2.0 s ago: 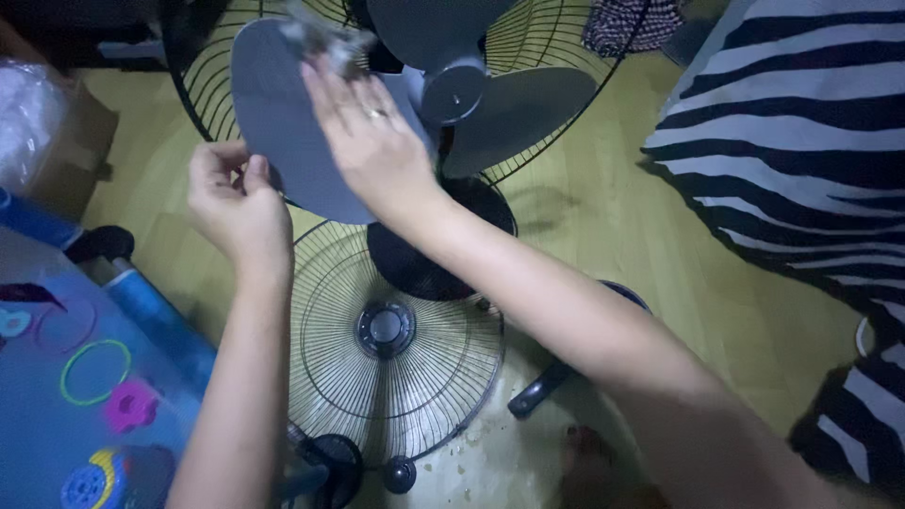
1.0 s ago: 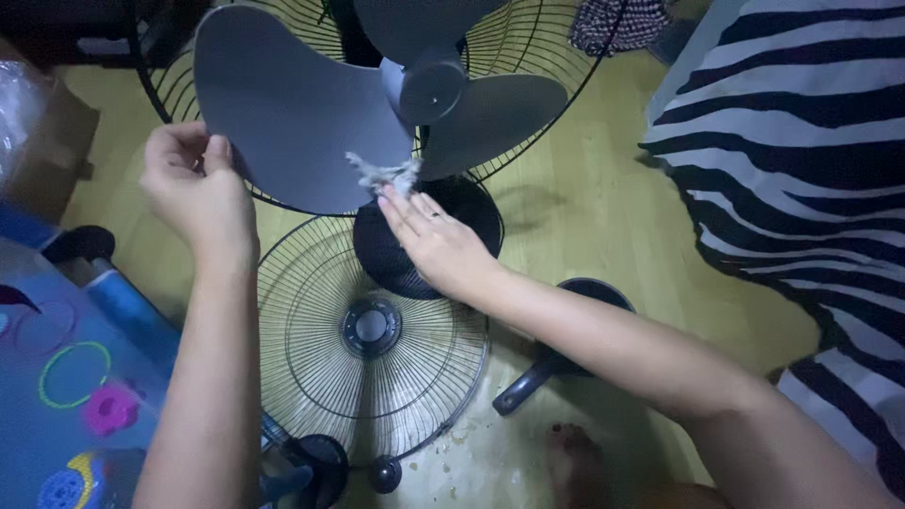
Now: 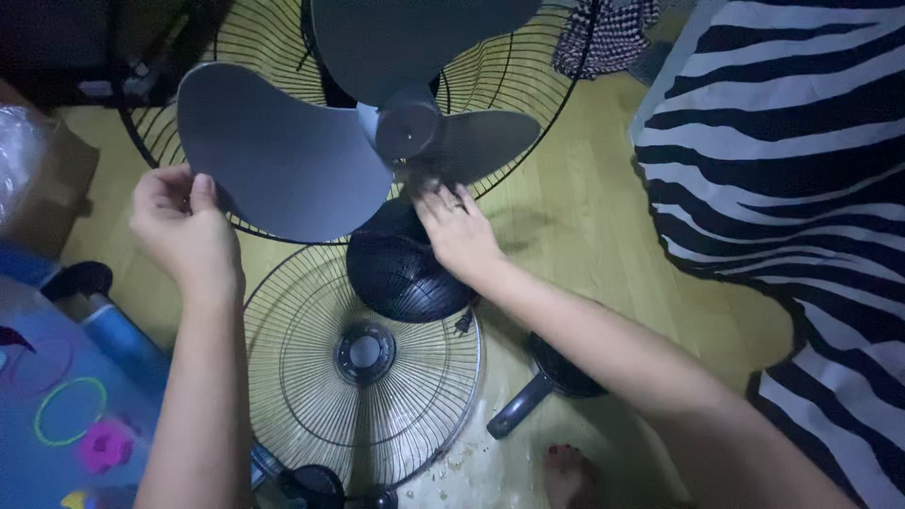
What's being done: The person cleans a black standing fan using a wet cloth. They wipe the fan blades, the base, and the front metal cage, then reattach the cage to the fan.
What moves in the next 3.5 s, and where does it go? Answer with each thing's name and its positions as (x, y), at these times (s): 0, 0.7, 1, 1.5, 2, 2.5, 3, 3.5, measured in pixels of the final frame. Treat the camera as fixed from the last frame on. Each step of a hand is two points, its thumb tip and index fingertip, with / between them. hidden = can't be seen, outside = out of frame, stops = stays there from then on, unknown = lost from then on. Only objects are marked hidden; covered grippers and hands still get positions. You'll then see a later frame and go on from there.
small grey-white cloth: (421, 181) (444, 168) (441, 202) (451, 165) (557, 14) outside outside outside
black standing fan with grey blades: (406, 130) (408, 136) (399, 142) (397, 142) (398, 131) (422, 114) (411, 102) (409, 105)
left hand: (205, 181)/(197, 176) (208, 189)/(200, 185) (205, 204)/(197, 201) (252, 235)/(233, 232) (217, 162)/(174, 160) outside outside outside
right hand: (434, 223)/(419, 192) (444, 222)/(430, 191) (465, 241)/(451, 215) (461, 217)/(443, 173) (553, 43)/outside outside outside outside

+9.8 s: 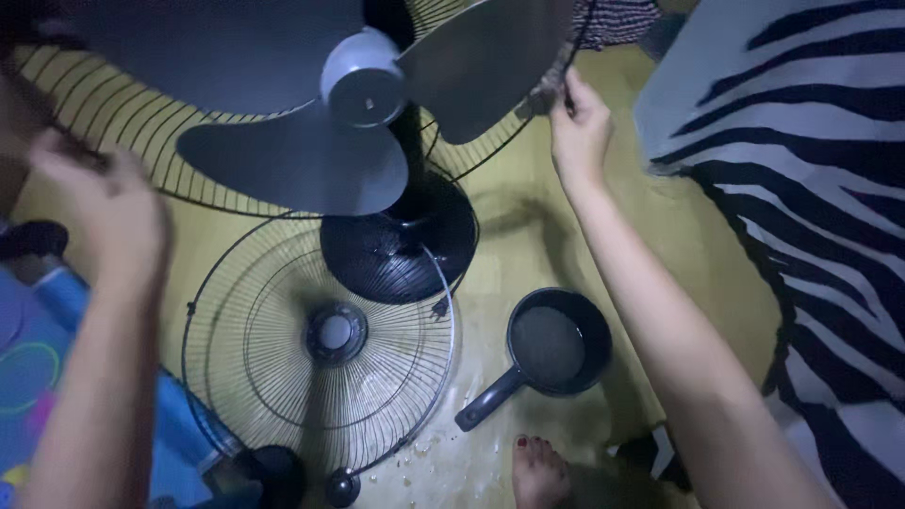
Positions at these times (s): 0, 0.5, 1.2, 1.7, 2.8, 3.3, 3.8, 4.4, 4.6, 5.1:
small grey-white cloth: (546, 93) (485, 230) (442, 262) (440, 281) (432, 261) (438, 313) (417, 224) (430, 250) (428, 249) (438, 236)
black standing fan with grey blades: (365, 88) (322, 214) stops
left hand: (114, 155)/(55, 123) (193, 216)/(116, 212) (425, 425)/(420, 377) (414, 418)/(423, 374) (416, 420)/(423, 382) (417, 418)/(422, 380) (420, 419)/(422, 381) (425, 418)/(424, 383) (426, 414)/(426, 382) (444, 406)/(438, 376)
right hand: (554, 99)/(561, 70) (493, 224)/(487, 201) (445, 272)/(441, 252) (438, 274)/(447, 246) (454, 269)/(431, 246) (459, 319)/(428, 298) (436, 222)/(415, 193) (444, 256)/(419, 225) (439, 261)/(418, 229) (431, 254)/(416, 241)

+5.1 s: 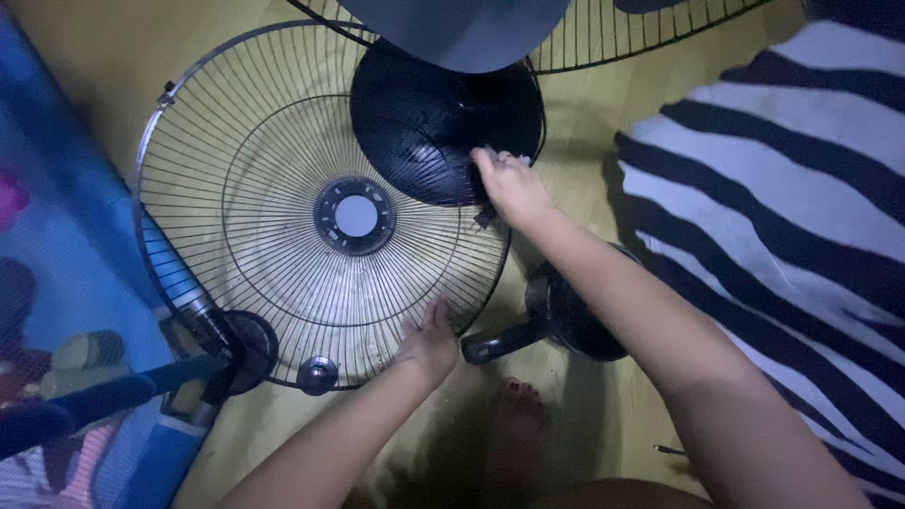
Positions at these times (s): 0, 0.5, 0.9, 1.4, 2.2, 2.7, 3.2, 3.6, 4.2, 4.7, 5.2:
small grey-white cloth: (509, 158) (523, 179) (511, 182) (498, 160) (492, 175) (498, 175) (495, 149) (497, 151) (473, 133) (498, 122) (477, 111)
round wire front fan cage: (353, 215) (364, 198) (342, 210) stops
left hand: (438, 341)/(440, 309) (450, 337)/(428, 295) (434, 336)/(433, 302) (428, 344)/(435, 318) (445, 340)/(433, 304) (434, 339)/(434, 313) (444, 324)/(423, 290) (424, 345)/(433, 305) (421, 350)/(433, 316) (415, 351)/(429, 320) (415, 350)/(432, 312)
right hand: (492, 175)/(480, 154) (535, 193)/(535, 158) (522, 192)/(528, 149) (493, 189)/(479, 151) (494, 190)/(489, 153) (482, 190)/(475, 177) (498, 143)/(488, 111) (492, 142)/(473, 114) (455, 155)/(437, 135) (500, 142)/(509, 99) (477, 136)/(452, 101)

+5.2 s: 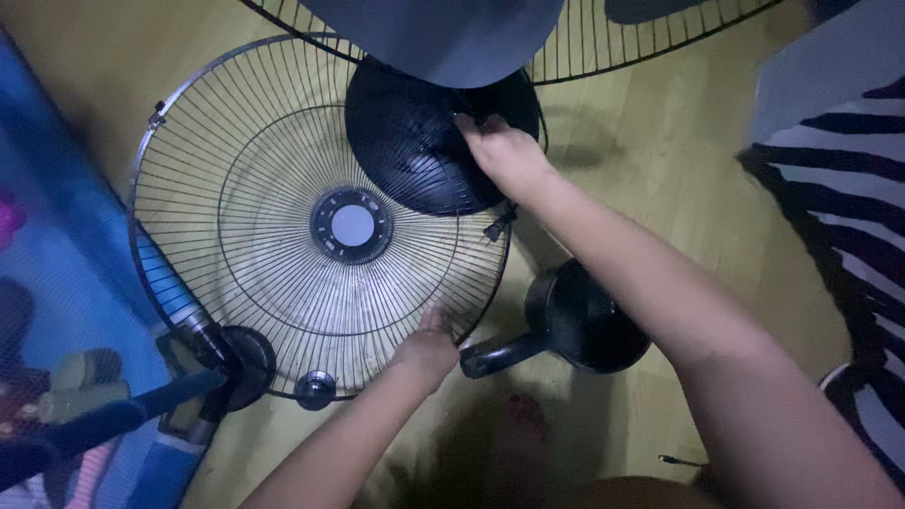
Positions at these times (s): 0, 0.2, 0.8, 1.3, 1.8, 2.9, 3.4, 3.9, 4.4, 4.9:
small grey-white cloth: (488, 124) (481, 130) (535, 116) (486, 123) (491, 127) (497, 138) (506, 141) (491, 136) (499, 171) (477, 148)
left hand: (420, 363)/(438, 325) (424, 360)/(440, 323) (442, 349)/(442, 310) (414, 366)/(429, 338) (415, 362)/(436, 317) (417, 364)/(444, 308) (420, 361)/(442, 330) (422, 359)/(440, 310) (431, 364)/(443, 327) (421, 367)/(441, 314)
right hand: (488, 149)/(463, 114) (473, 152)/(457, 128) (534, 138)/(537, 101) (492, 150)/(478, 118) (470, 155)/(459, 137) (483, 162)/(472, 145) (504, 156)/(499, 110) (490, 160)/(472, 129) (501, 146)/(493, 92) (479, 169)/(455, 134)

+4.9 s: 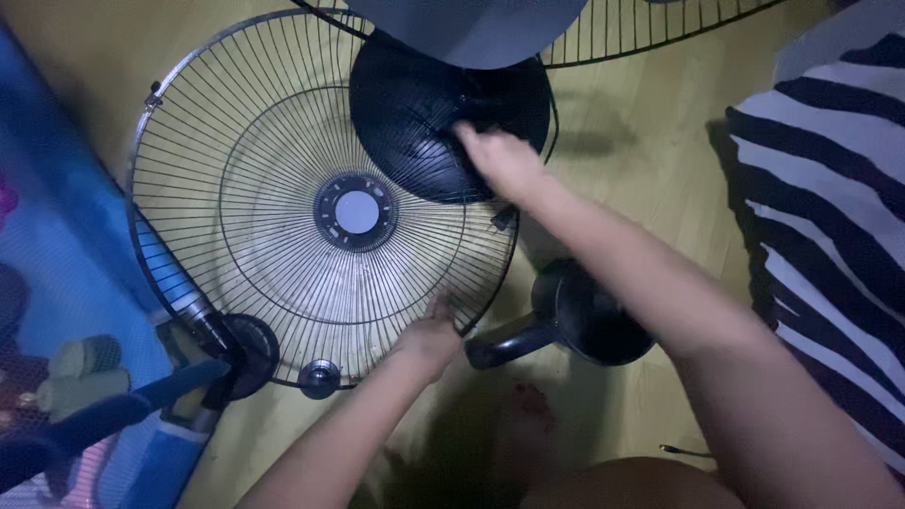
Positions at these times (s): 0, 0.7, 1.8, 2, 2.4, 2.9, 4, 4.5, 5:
small grey-white cloth: (484, 133) (501, 221) (471, 318) (473, 316) (474, 309) (454, 326) (443, 350) (444, 348) (451, 334)
round wire front fan cage: (355, 211) (357, 214) (371, 233) stops
left hand: (425, 356)/(445, 303) (439, 312)/(444, 287) (365, 381)/(397, 312) (349, 379)/(393, 313) (355, 386)/(390, 311) (363, 375)/(419, 320) (410, 342)/(424, 318) (414, 337)/(418, 315) (389, 338)/(425, 324)
right hand: (486, 155)/(461, 118) (518, 205)/(514, 171) (491, 316)/(482, 305) (492, 312)/(484, 302) (494, 305)/(486, 294) (464, 328)/(450, 316) (450, 351)/(449, 352) (447, 350)/(447, 348) (446, 331)/(433, 331)

